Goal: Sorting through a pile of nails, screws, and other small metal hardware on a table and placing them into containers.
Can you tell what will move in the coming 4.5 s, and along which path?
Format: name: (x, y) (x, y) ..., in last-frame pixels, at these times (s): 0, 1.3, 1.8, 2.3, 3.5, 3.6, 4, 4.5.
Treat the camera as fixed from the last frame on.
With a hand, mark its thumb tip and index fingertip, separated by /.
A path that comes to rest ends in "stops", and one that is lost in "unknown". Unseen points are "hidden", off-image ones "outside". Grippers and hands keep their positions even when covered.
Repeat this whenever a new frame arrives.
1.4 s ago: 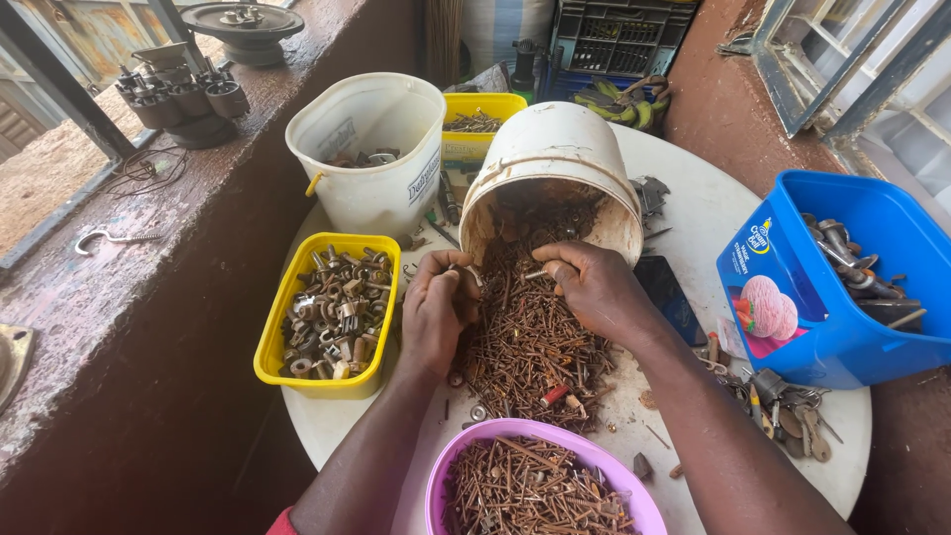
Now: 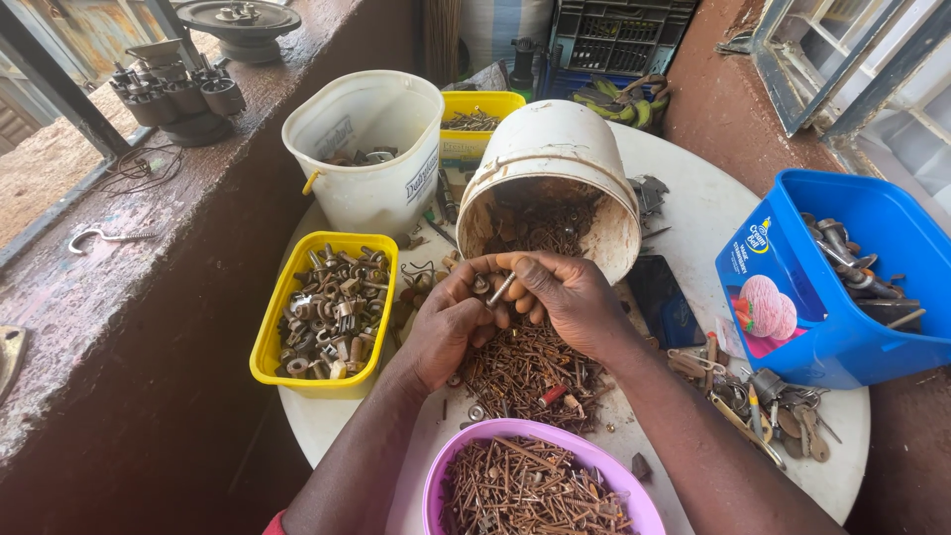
left hand: (484, 322)/(502, 264) (467, 276)/(505, 261) (426, 286)/(446, 270) (331, 303)/(342, 251) (512, 292)/(509, 261) (510, 292)/(510, 260) (516, 291)/(514, 269) (528, 293)/(514, 278)
right hand: (519, 262)/(504, 261) (879, 214)/(900, 210) (573, 255)/(566, 244) (556, 233)/(540, 223) (539, 267)/(524, 264) (548, 266)/(529, 262) (552, 270)/(529, 271) (548, 287)/(527, 283)

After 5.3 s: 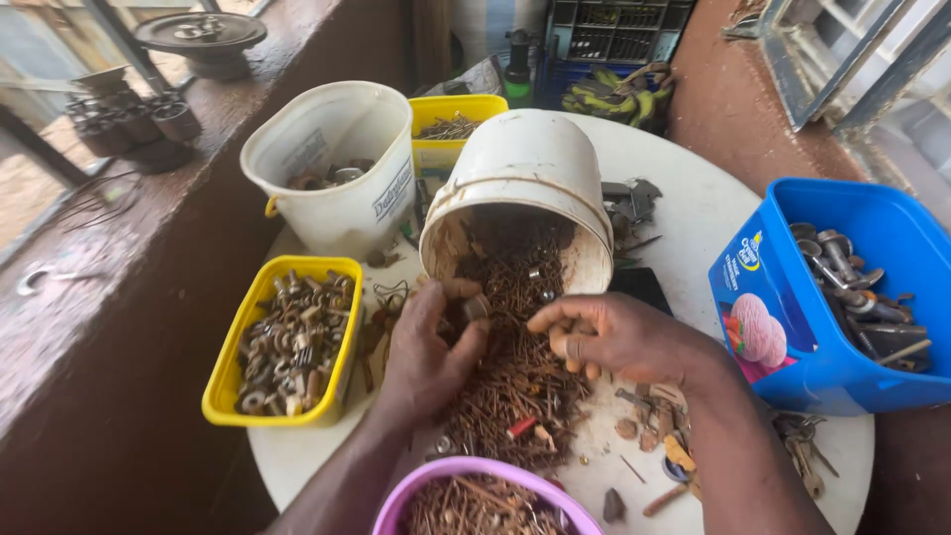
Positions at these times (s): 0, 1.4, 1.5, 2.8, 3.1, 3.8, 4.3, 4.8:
round rusty knob with a thin shaft: (474, 309) (620, 421) (610, 452) stops
short silver cylindrical fitting: hidden hidden hidden (501, 287) (516, 286) (518, 294) (522, 312) hidden
left hand: (484, 321)/(477, 288) (599, 409)/(582, 373) (589, 386)/(570, 361) (476, 287)/(469, 288) (474, 291)/(473, 296) (485, 288)/(496, 286) (510, 323)/(516, 303) (501, 315)/(505, 307)
right hand: (557, 347)/(533, 334) (601, 326)/(589, 323) (591, 328)/(579, 323) (500, 287)/(483, 276) (521, 288)/(507, 268) (526, 295)/(526, 291) (535, 303)/(533, 305) (879, 263)/(861, 247)

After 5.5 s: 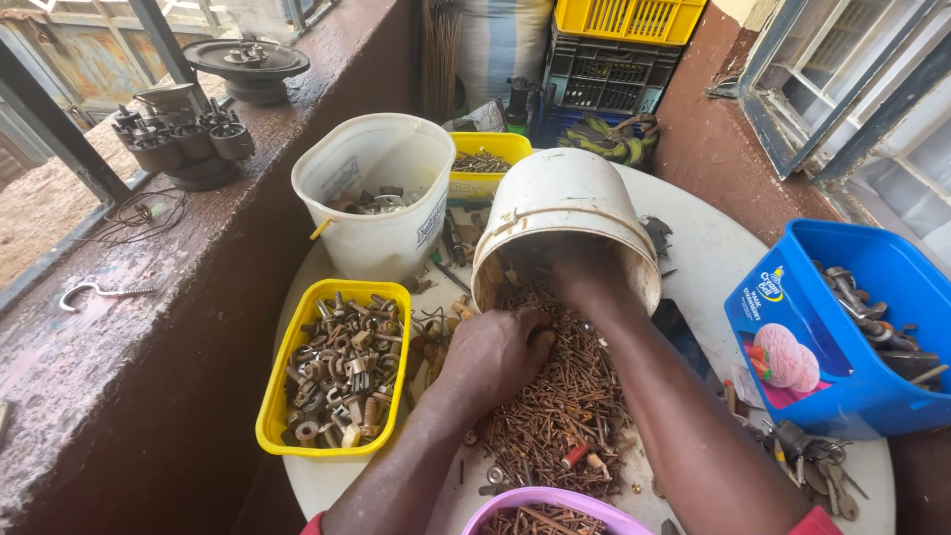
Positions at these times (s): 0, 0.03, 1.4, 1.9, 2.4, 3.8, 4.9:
steel bolt with a wide head: hidden hidden hidden hidden hidden (570, 314) (393, 318)
left hand: (548, 338)/(548, 332) (548, 337)/(548, 332) (546, 331)/(549, 326) (547, 333)/(548, 328) (546, 328)/(546, 327) (551, 324)/(543, 340) (518, 335)/(512, 340)
right hand: (551, 271)/(562, 264) (547, 269)/(558, 262) (553, 243)/(555, 249) (551, 286)/(537, 280) (537, 245)/(544, 239) (567, 293)/(542, 282) (382, 274)/(373, 295)

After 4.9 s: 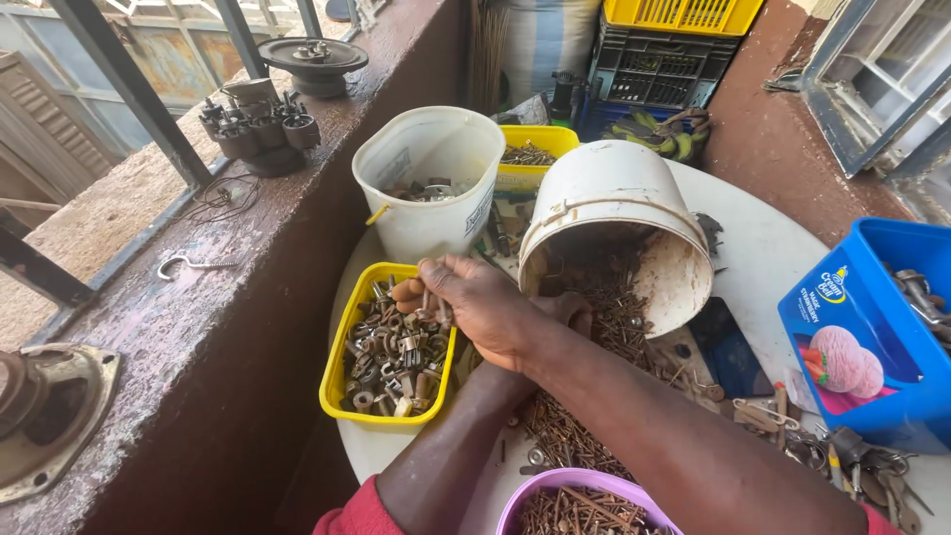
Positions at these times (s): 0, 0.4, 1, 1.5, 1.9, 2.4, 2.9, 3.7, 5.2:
heap of rusty nails: (576, 416) (576, 416) (576, 416) (576, 416) (576, 416) (599, 408) (579, 425) (589, 402) (600, 396)
left hand: (553, 326)/(547, 332) (550, 320)/(546, 323) (575, 327)/(573, 324) (556, 286)/(561, 278) (524, 265)/(523, 247) (523, 284)/(518, 245) (523, 283)/(522, 249) stops
right hand: (426, 261)/(417, 281) (440, 260)/(437, 273) (567, 262)/(550, 284) (633, 284)/(614, 275) (560, 271)/(567, 258) (583, 313)/(553, 297) (571, 375)/(545, 353) (575, 277)/(606, 264) (645, 327)/(611, 304)

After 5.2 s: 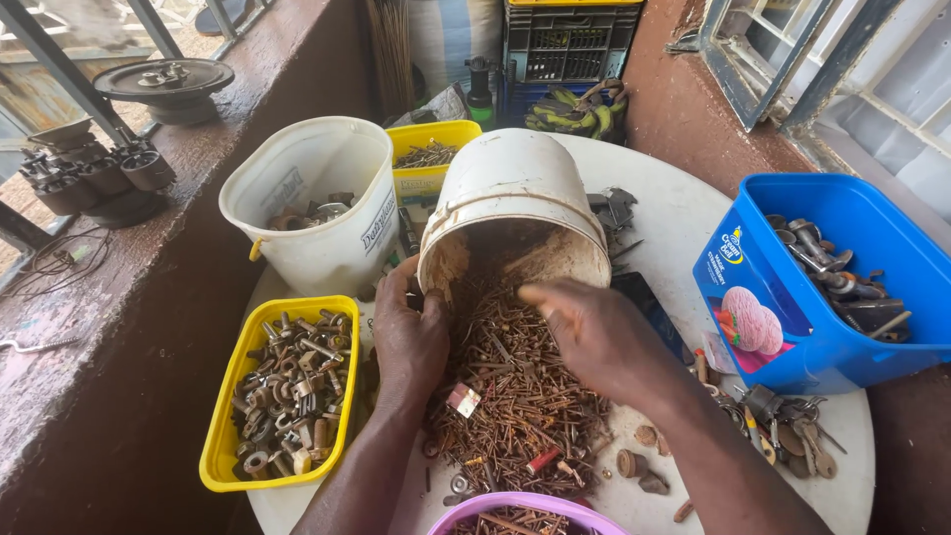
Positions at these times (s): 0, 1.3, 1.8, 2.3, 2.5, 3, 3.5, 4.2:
heap of rusty nails: (517, 394) (517, 398) (521, 389) (506, 412) (511, 407) (517, 399) stops
left hand: (431, 290)/(424, 258) (439, 285)/(421, 266) (439, 266)/(437, 251) (436, 271)/(429, 249) (441, 272)/(428, 252) (439, 275)/(422, 252) stops
right hand: (547, 316)/(515, 296) (553, 314)/(521, 279) (564, 300)/(534, 267) (503, 389)/(500, 326) (530, 371)/(514, 347) (537, 351)/(527, 347) (551, 333)/(539, 329) (545, 361)/(538, 358)

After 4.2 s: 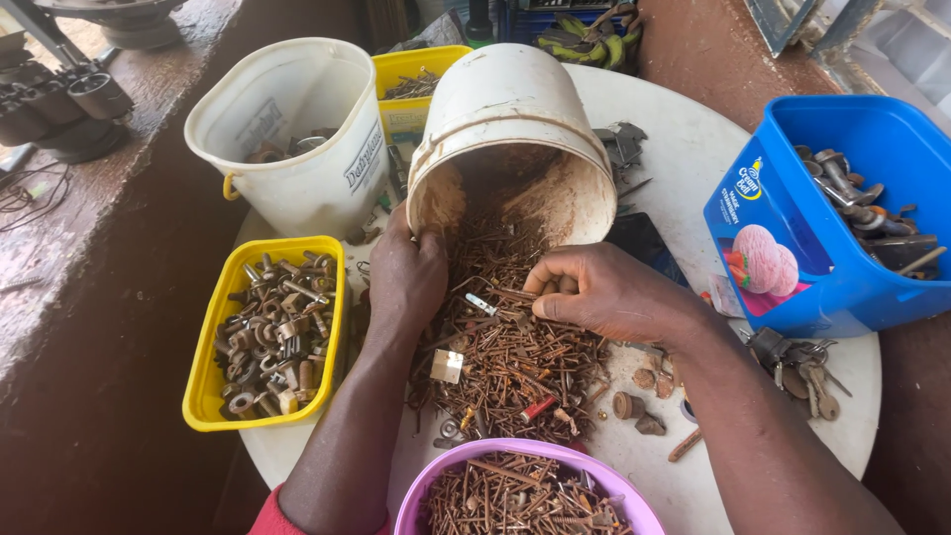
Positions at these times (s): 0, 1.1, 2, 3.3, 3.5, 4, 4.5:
heap of rusty nails: (511, 342) (500, 345) (494, 349) (487, 355) (483, 352) (503, 354) (499, 351)
right hand: (542, 305)/(534, 303) (518, 346)/(517, 294) (495, 357)/(490, 285) (497, 348)/(487, 302) (491, 368)/(485, 305) (504, 333)/(500, 295) (507, 347)/(506, 279)

